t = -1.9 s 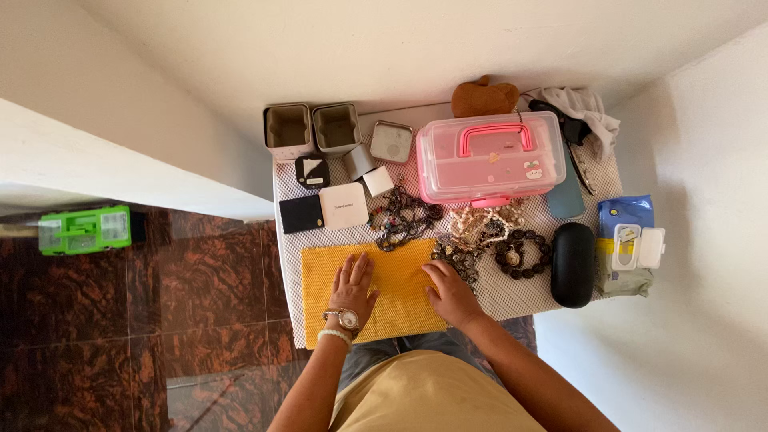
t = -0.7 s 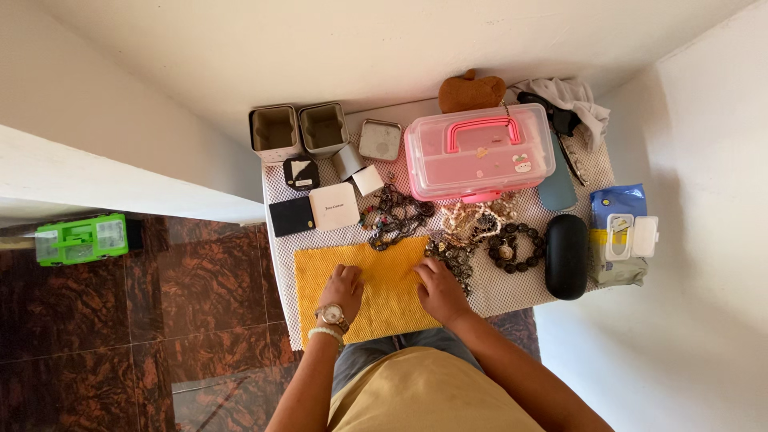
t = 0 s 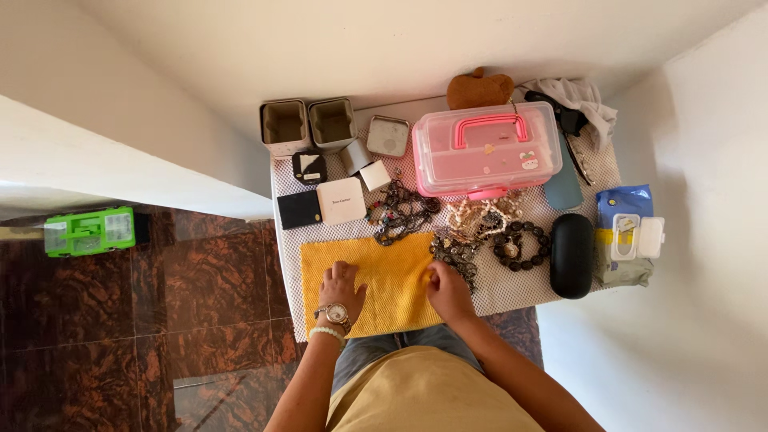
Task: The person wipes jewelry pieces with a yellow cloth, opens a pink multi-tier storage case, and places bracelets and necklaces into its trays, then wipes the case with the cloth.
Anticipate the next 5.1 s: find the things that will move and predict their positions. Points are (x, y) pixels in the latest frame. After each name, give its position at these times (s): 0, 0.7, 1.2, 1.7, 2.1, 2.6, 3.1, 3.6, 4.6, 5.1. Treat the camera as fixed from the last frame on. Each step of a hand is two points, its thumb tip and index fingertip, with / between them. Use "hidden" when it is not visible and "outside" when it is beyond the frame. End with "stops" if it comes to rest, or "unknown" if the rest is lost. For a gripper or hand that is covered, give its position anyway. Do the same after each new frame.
yellow cloth: (378, 286) (366, 292) (402, 290) (399, 295) (388, 288) (376, 295) (372, 294) (360, 298) (338, 299) (352, 289)
multicolored bead bracelet: (376, 212) (376, 212) (376, 212) (382, 218) (380, 241) (364, 258) (354, 260) hidden hidden (335, 255)
metal wristwatch: (336, 313) (354, 305) (344, 295) (369, 263) (338, 298) (338, 310) (322, 315) (321, 310) (309, 304) (294, 306)
pale green bead bracelet: (326, 332) (344, 327) (335, 314) (356, 276) (336, 319) (333, 330) (318, 334) (314, 331) (301, 322) (289, 328)
left hand: (365, 286)/(356, 266) (398, 277)/(393, 265) (369, 257)/(368, 248) (387, 232)/(379, 225) (369, 247)/(372, 240) (352, 250)/(368, 253) (336, 250)/(353, 253) (338, 250)/(360, 243) (330, 244)/(340, 239) (323, 248)/(333, 250)
right hand: (430, 282)/(430, 269) (416, 279)/(410, 278) (450, 234)/(442, 233) (431, 259)/(434, 241) (399, 254)/(398, 233) (370, 256)/(373, 244) (377, 257)/(373, 253) (357, 273)/(348, 249) (340, 270)/(325, 241) (357, 244)/(349, 241)

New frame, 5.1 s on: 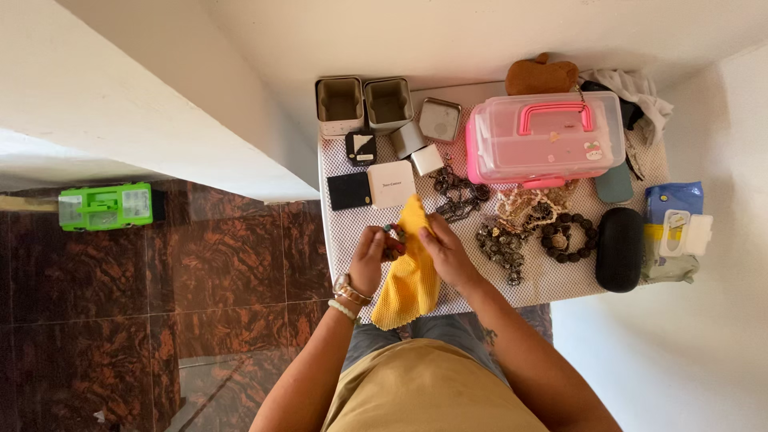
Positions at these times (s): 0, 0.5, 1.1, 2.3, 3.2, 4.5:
yellow cloth: (409, 274) (401, 291) (400, 291) (403, 278) (380, 295) (433, 283)
multicolored bead bracelet: (394, 239) (393, 259) (381, 254) (343, 232) stops
metal wristwatch: (348, 288) (348, 286) (346, 282) (345, 280) hidden (347, 270)
pale green bead bracelet: (343, 310) (343, 310) (346, 303) (335, 300) (363, 291) (333, 292)
left hand: (379, 232)/(389, 235) (393, 243)/(398, 247) (372, 227)/(376, 238) (375, 245)/(375, 235) (404, 270)/(398, 248) (400, 263)/(405, 245)
right hand: (421, 229)/(409, 226) (396, 245)/(396, 244) (388, 251)/(395, 266) (436, 240)/(426, 237) (380, 283)/(369, 264) (455, 253)/(459, 229)

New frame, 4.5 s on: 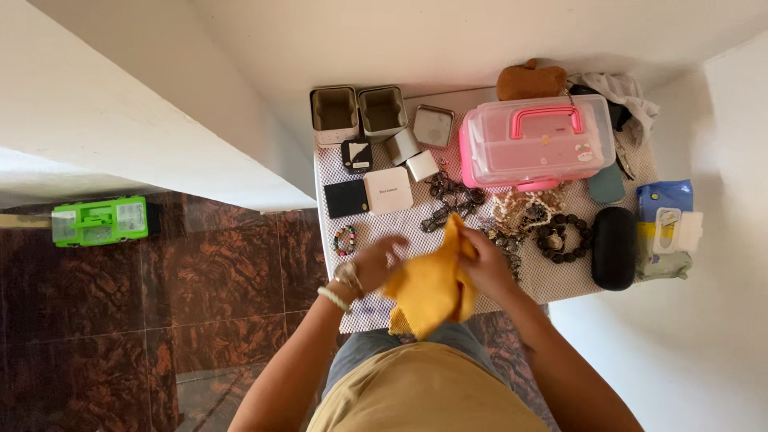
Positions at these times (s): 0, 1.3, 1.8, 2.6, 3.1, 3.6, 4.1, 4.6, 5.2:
yellow cloth: (432, 286) (432, 236) (432, 236) (432, 236) (432, 236) (432, 236) (433, 268) stops
metal wristwatch: (347, 276) (422, 292) (411, 306) (409, 312) (417, 306) (421, 289) (467, 216) (462, 238) (462, 238)
pale green bead bracelet: (334, 299) (371, 319) (367, 310) (359, 317) (355, 334) (332, 320) (391, 295) (384, 262) (423, 227)
left hand: (399, 267)/(404, 249) (450, 293)/(465, 291) (469, 318)/(487, 340) (449, 328)/(464, 335) (433, 320)/(449, 319) (415, 267)/(436, 273) (437, 276)/(443, 250) (417, 220)/(424, 214) (433, 233)/(444, 224)
right hand: (453, 255)/(456, 232) (421, 319)/(407, 283) (414, 311)/(411, 306) (411, 302)/(404, 289) (414, 331)/(398, 296) (422, 280)/(415, 272) (471, 212)/(471, 208) (399, 271)/(406, 258) (442, 228)/(444, 224)

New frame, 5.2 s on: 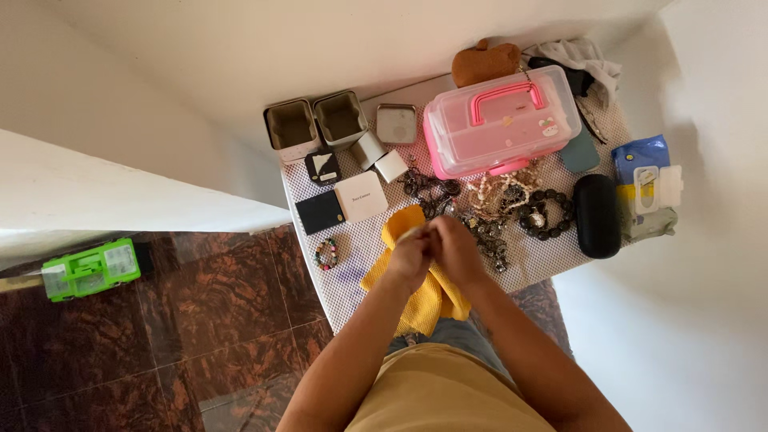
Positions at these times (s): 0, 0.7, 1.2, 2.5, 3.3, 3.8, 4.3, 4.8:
yellow cloth: (420, 286) (426, 271) (514, 191) (553, 113) (538, 108) (553, 117) (424, 254) (418, 254)
metal wristwatch: (455, 232) (455, 232) (455, 232) (455, 232) (455, 232) (455, 232) (465, 227) (477, 212)
pale green bead bracelet: (412, 234) (445, 224) stops
left hand: (424, 234)/(434, 223) (530, 424)/(590, 381) (595, 280)/(606, 215) (495, 166)/(451, 122) (488, 171)/(447, 128) (488, 169)/(445, 129) (425, 233)/(406, 214) (463, 221)/(434, 200)
right hand: (431, 232)/(432, 228) (422, 243)/(431, 232) (523, 205)/(511, 176) (504, 149)/(500, 130) (472, 121)/(468, 102) (501, 123)/(499, 104) (489, 220)/(477, 209) (638, 193)/(642, 187)

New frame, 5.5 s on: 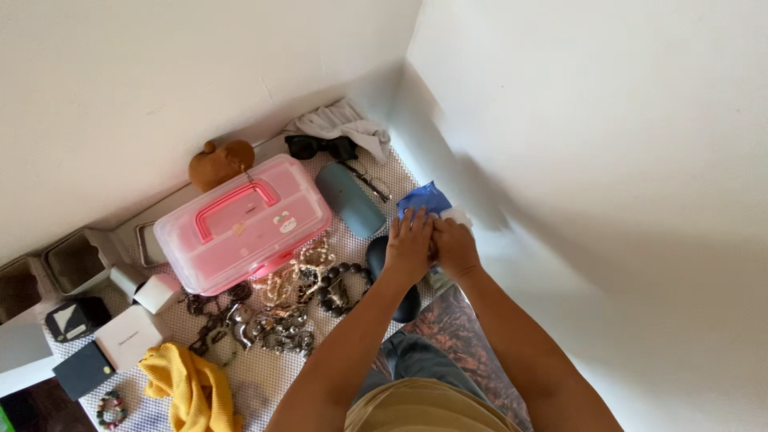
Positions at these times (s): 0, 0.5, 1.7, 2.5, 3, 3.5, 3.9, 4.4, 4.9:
white wet wipe: hidden hidden (446, 233) (395, 235) (288, 207) (224, 233) (224, 211) (223, 211) (265, 218)
left hand: (433, 253)/(429, 211) (436, 254)/(427, 211) (440, 255)/(437, 211) (404, 263)/(394, 247) (214, 280)/(174, 264) (224, 283)/(183, 257) (217, 279)/(193, 253) (211, 290)/(202, 258) (211, 285)/(202, 259)
right hand: (433, 244)/(432, 232) (434, 249)/(432, 228) (442, 243)/(443, 242) (415, 212)/(407, 205) (278, 246)/(269, 219) (217, 283)/(201, 255) (201, 256)/(204, 223) (201, 241)/(208, 224) (247, 250)/(247, 228)

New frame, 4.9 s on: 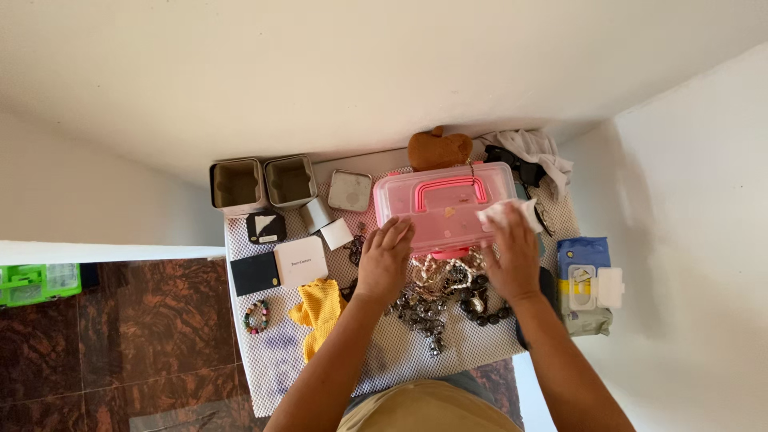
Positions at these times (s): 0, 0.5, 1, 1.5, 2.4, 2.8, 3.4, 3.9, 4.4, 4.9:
white wet wipe: (509, 215) (457, 211) (448, 212) (431, 208) (394, 214) (385, 176) (372, 192) (418, 229) (403, 231) (417, 221)
left hand: (408, 250)/(412, 224) (415, 245)/(415, 220) (475, 348)/(490, 331) (456, 354)/(468, 334) (395, 247)/(364, 201) (410, 242)/(368, 180) (410, 247)/(351, 197) (411, 258)/(359, 193) (407, 249)/(371, 192) (407, 249)/(372, 193)
right hand: (476, 236)/(476, 215) (421, 249)/(427, 217) (419, 254)/(421, 222) (416, 256)/(401, 224) (398, 230)/(382, 210) (396, 180)/(383, 177) (382, 195)/(373, 195) (433, 241)/(420, 231) (418, 241)/(406, 230) (434, 227)/(424, 217)

